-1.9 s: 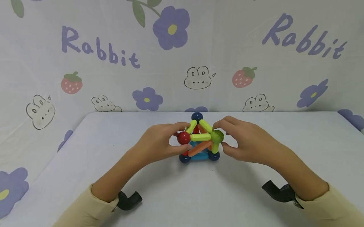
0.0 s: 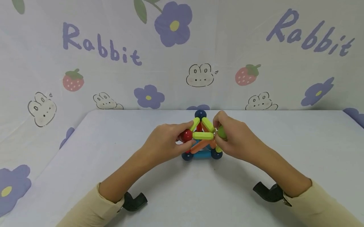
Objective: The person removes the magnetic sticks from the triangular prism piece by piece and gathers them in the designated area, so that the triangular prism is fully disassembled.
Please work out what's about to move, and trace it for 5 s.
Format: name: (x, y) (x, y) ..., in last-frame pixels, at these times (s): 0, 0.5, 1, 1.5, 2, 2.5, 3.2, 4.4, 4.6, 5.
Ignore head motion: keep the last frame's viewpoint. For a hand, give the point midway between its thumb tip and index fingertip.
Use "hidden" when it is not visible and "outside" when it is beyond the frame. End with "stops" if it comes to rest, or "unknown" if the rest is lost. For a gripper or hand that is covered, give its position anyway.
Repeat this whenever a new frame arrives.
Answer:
green magnetic ball: (222, 132) (227, 119) (222, 109) (214, 108) (214, 113) stops
right hand: (215, 130) (218, 120) (216, 112) (212, 110) (212, 115) (212, 116) (216, 115) (223, 145) stops

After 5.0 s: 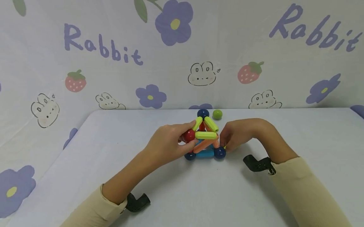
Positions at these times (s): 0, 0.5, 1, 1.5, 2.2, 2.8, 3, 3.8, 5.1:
short lime-green magnetic stick: (226, 148) (234, 151) (236, 152) (242, 136) (236, 130) (234, 126) (234, 125) hidden (230, 125)
short lime-green magnetic stick: (211, 124) (211, 124) (211, 124) (211, 124) (211, 124) (211, 124) (211, 124) (211, 124) (233, 130)
right hand: (224, 147) (224, 146) (228, 149) (229, 132) (237, 129) (235, 125) (235, 124) (210, 126) (232, 129)

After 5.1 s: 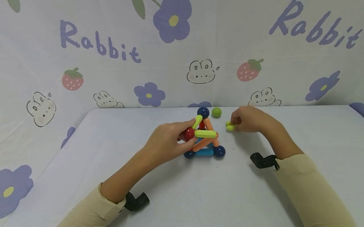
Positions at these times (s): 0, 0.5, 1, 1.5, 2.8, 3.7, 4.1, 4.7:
short lime-green magnetic stick: (205, 134) (205, 134) (205, 134) (204, 134) (226, 123) (232, 133) (232, 132) (236, 131)
right hand: (231, 128) (232, 128) (231, 121) (205, 134) (222, 126) (231, 132) (232, 131) (227, 124)

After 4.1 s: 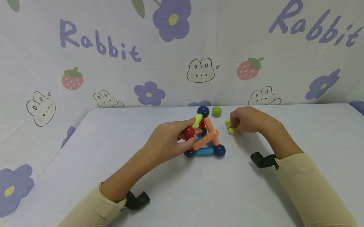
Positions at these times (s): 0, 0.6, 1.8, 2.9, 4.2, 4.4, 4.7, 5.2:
short lime-green magnetic stick: (197, 120) (197, 120) (195, 125) (211, 116) (232, 128) (231, 133) stops
left hand: (197, 128) (196, 128) (193, 150) stops
right hand: (232, 130) (227, 122) (194, 129) (205, 117) (231, 128) (231, 132) (233, 133) (233, 135)

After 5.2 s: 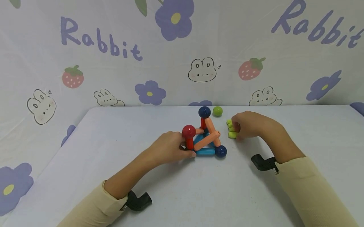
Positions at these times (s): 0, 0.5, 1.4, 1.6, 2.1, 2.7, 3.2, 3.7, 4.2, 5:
long orange magnetic stick: (207, 141) (207, 141) (207, 149) (208, 156) (210, 156) (247, 140) (272, 124) (267, 122) stops
right hand: (234, 135) (233, 132) (208, 151) (210, 154) (216, 154) (245, 140) (267, 124) (261, 121) (261, 122) (212, 124)

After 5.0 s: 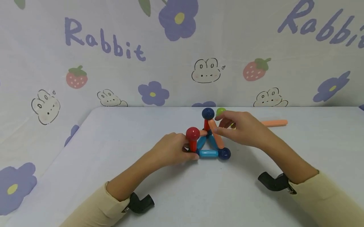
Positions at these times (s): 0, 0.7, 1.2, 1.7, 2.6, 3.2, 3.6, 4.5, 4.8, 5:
long orange magnetic stick: (216, 134) (217, 135) (226, 135) (240, 142) (243, 144) (236, 153) (231, 151) (272, 136) (275, 135) (277, 134)
right hand: (216, 125) (213, 125) (223, 129) (231, 147) (236, 146) (230, 154) (228, 150) (262, 136) (264, 133) (272, 132)

